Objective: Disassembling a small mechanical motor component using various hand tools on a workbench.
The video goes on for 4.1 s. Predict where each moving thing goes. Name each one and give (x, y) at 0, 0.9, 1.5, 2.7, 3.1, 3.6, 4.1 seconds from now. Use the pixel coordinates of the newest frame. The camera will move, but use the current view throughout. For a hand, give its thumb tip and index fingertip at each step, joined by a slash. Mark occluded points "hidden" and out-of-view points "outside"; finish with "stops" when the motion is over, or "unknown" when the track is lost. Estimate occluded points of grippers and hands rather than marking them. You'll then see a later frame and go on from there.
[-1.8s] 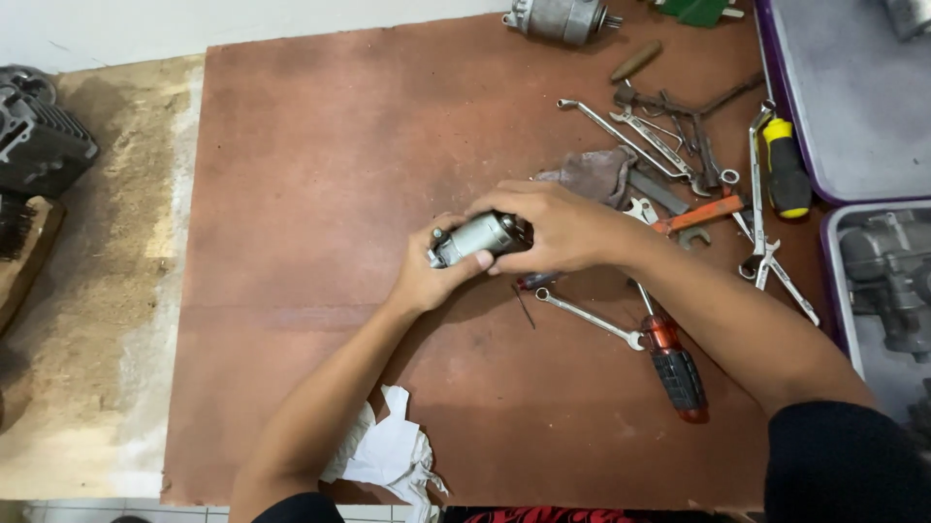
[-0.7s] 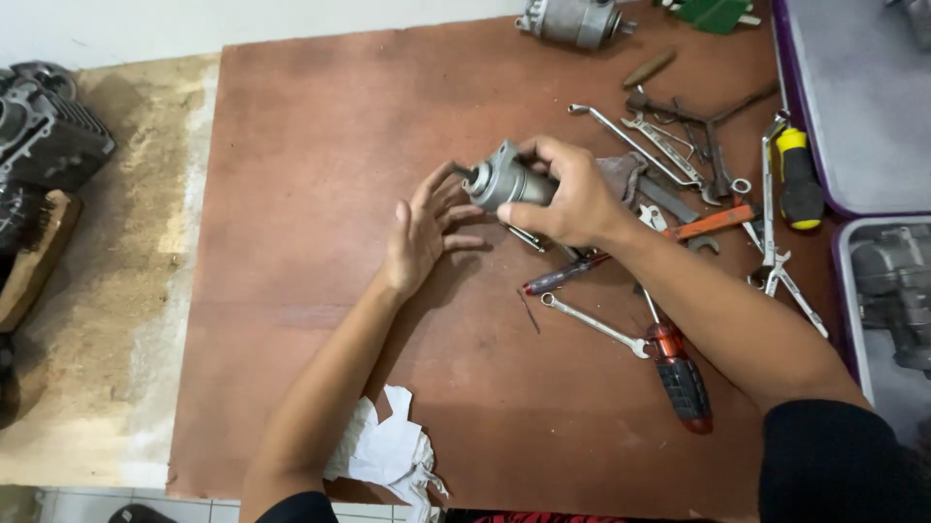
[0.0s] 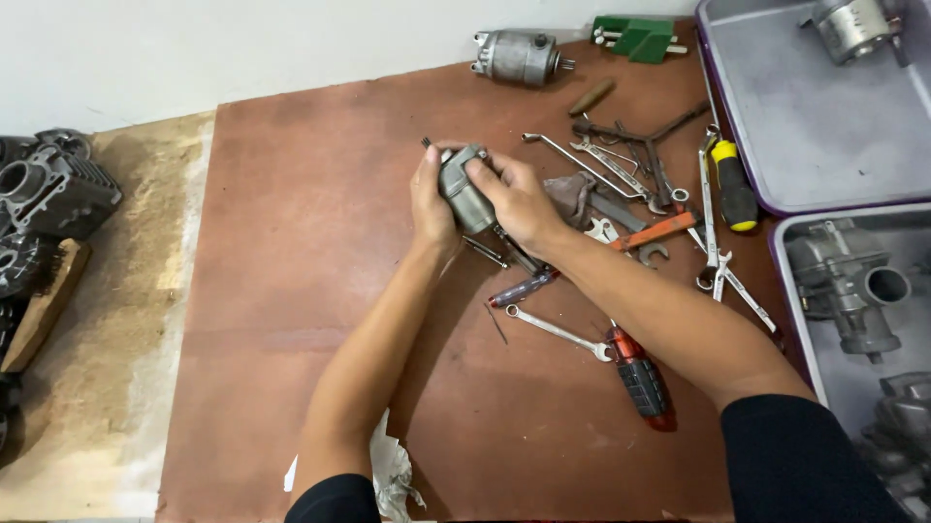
grey cylindrical motor housing: (473, 208) (487, 208) (488, 211) (501, 229) (505, 217) (509, 207) (512, 207)
silver motor end cap: (460, 170) (467, 170) (466, 171) (341, 133) (358, 148) (365, 159) (369, 162)
motor armature with splined shaft: (431, 147) (436, 148) (433, 148) (474, 198) (480, 192) (487, 180) (489, 177)
left hand: (432, 153)/(467, 146) (439, 150)/(480, 145) (445, 147)/(481, 149) (290, 112)/(342, 108) (322, 126)/(362, 139) (315, 127)/(373, 138) (309, 129)/(388, 141)
right hand: (459, 152)/(457, 172) (473, 151)/(479, 193) (476, 155)/(477, 197) (489, 195)/(474, 194) (501, 189)/(476, 180) (505, 180)/(477, 169) (509, 179)/(484, 168)

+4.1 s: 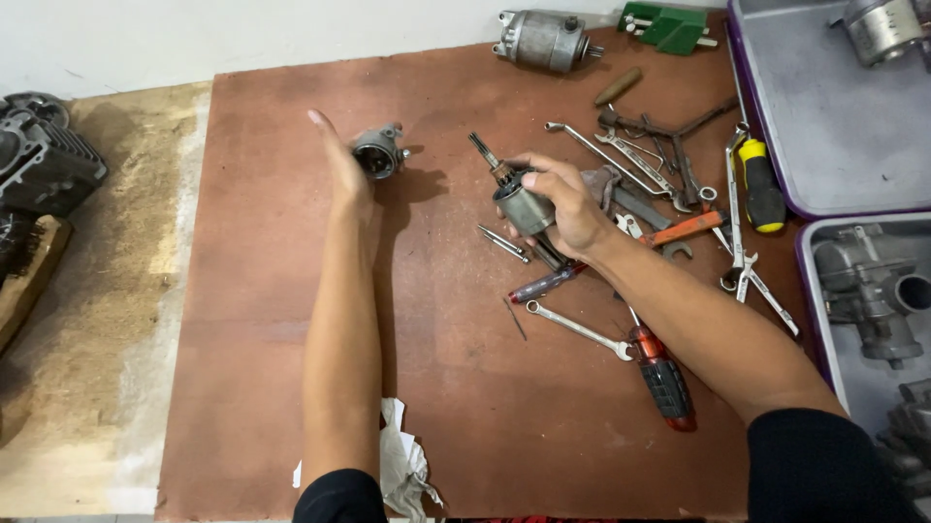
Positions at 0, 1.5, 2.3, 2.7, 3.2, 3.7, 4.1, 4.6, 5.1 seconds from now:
grey cylindrical motor housing: (525, 206) (526, 211) (528, 210) (527, 210) (525, 208) (525, 208) (519, 211) (518, 226) (517, 222)
silver motor end cap: (378, 153) (439, 181) (450, 199) stops
motor armature with splined shaft: (503, 174) (506, 180) (509, 177) (508, 177) (507, 173) (507, 174) (497, 177) (489, 192) (494, 185)
left hand: (316, 114)/(398, 132) (431, 163)/(427, 174) (455, 187)/(446, 172) (317, 150)/(380, 123) (437, 178)/(442, 154) (445, 187)/(439, 145) (411, 140)/(450, 123) (471, 175)/(476, 160) (481, 158)/(483, 150)
right hand: (525, 177)/(497, 165) (526, 170)/(502, 172) (526, 168)/(503, 168) (523, 168)/(504, 169) (521, 172)/(505, 166) (520, 173)/(507, 168) (513, 179)/(497, 172) (504, 195)/(491, 194) (508, 178)/(497, 190)

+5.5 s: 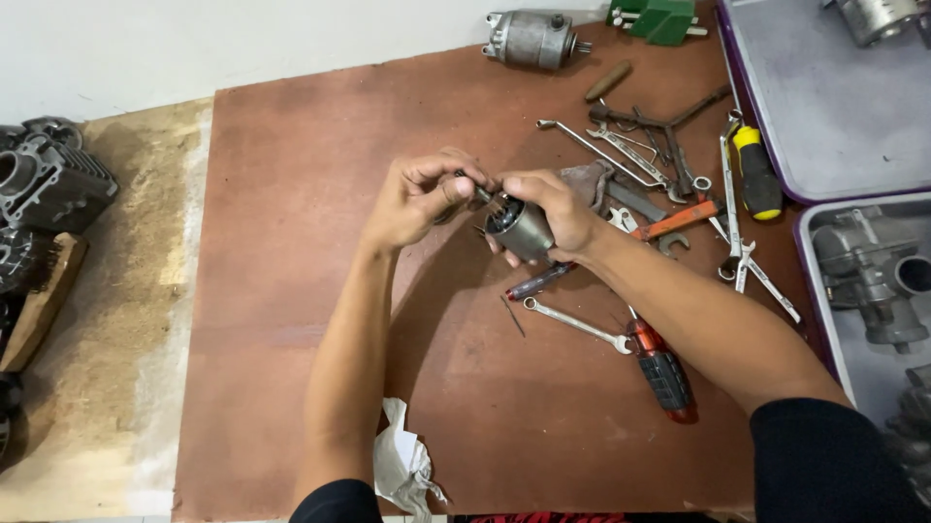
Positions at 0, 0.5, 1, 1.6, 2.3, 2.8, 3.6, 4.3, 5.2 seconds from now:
grey cylindrical motor housing: (524, 230) (531, 226) (522, 176) (497, 170) (499, 157) stops
motor armature with splined shaft: (496, 205) (514, 189) (524, 143) (509, 146) (501, 142) stops
left hand: (476, 185)/(479, 181) (499, 190)/(511, 130) (540, 215)/(523, 128) (526, 203)/(504, 146) (516, 179)/(485, 160) (524, 177)/(489, 151) (523, 187)/(492, 160) (522, 186)/(493, 155) (523, 180)/(493, 148)
right hand: (510, 180)/(486, 205) (527, 180)/(492, 195) (531, 149)/(519, 131) (507, 165)/(507, 144) (497, 157)/(501, 118) (501, 133)/(498, 124) (494, 153)/(504, 138) (498, 154)/(502, 139) (494, 136)/(492, 114)

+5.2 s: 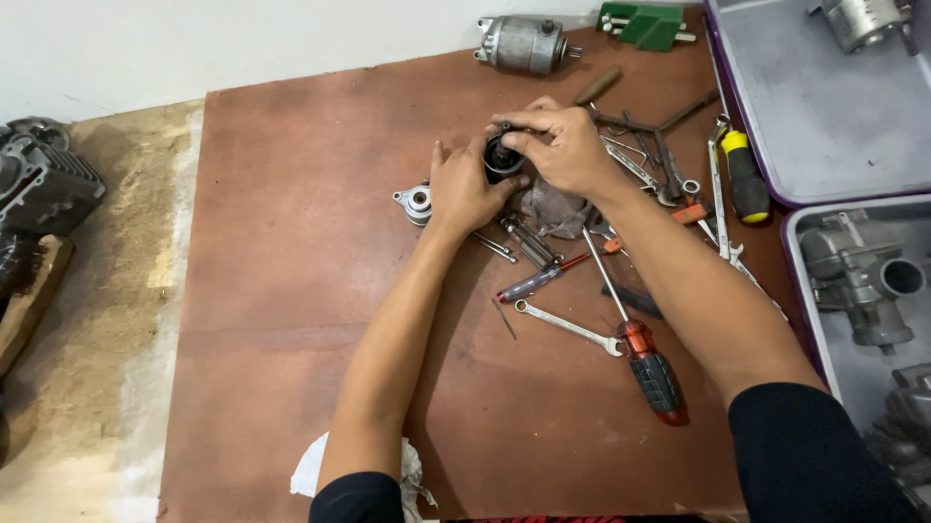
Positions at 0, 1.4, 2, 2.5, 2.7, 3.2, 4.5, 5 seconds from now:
right hand: (497, 140)/(495, 118) (492, 158)/(523, 145) (492, 154)/(504, 137) (497, 133)/(510, 116) (499, 127)/(503, 114) (495, 133)/(500, 124) (501, 138)/(507, 128) (504, 128)/(508, 125)

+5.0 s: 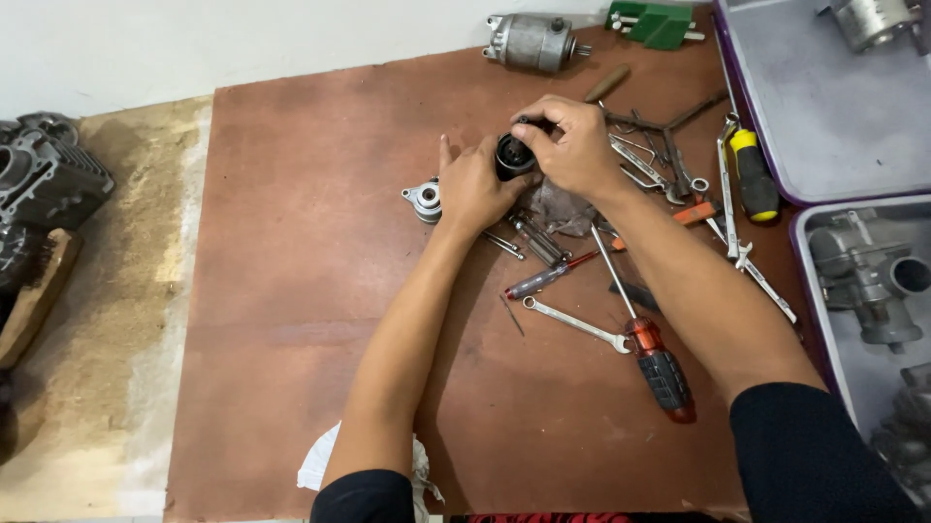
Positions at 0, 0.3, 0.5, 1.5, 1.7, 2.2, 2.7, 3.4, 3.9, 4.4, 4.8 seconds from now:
grey cylindrical motor housing: (514, 157) (511, 157) (515, 160) (523, 154) (523, 156) (528, 155) (531, 150) (553, 125) stops
motor armature with splined shaft: (518, 145) (518, 140) (521, 141) (529, 137) (529, 138) (531, 134) (553, 121) (597, 95) (556, 140) (530, 161) (503, 183)
left hand: (532, 182)/(502, 163) (526, 182)/(498, 161) (529, 183)/(501, 160) (531, 174)/(507, 152) (541, 175)/(509, 156) (543, 177)/(514, 153) (548, 173)/(511, 143) (569, 149)/(510, 70) (459, 98)/(552, 110) (512, 151)/(538, 152) (506, 192)/(514, 195)
right hand: (510, 126)/(514, 124) (504, 153)/(529, 142) (508, 156)/(519, 141) (519, 150)/(536, 139) (527, 153)/(525, 139) (540, 140)/(532, 127) unknown

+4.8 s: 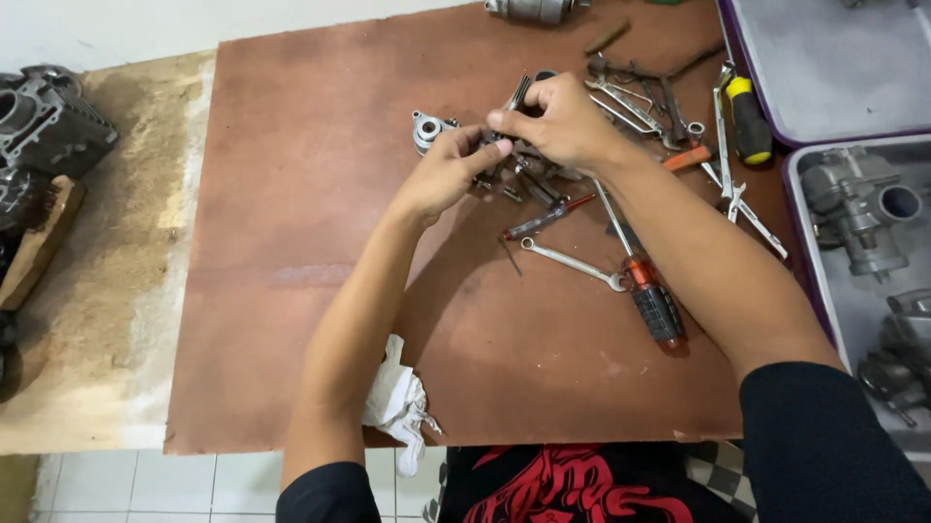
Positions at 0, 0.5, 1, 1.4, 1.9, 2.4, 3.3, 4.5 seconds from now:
motor armature with splined shaft: (500, 138) (422, 146) (430, 153) (435, 163) (432, 165) (431, 158) (440, 154) (467, 4)
grey sandpaper strip: (635, 153) (635, 153) (635, 153) (635, 153) (635, 153) (635, 153) (529, 172) (526, 72)
left hand: (503, 145)/(511, 150) (410, 120)/(436, 127) (423, 132)/(445, 148) (422, 140)/(451, 155) (419, 144)/(448, 158) (418, 136)/(446, 150) (426, 133)/(453, 136) (451, 1)/outside
right hand: (496, 121)/(507, 131) (573, 96)/(568, 86) (624, 107)/(620, 94) (621, 161)/(618, 152) (677, 133)/(678, 122) (662, 151)/(670, 145) (546, 160)/(536, 153) (558, 92)/(529, 49)

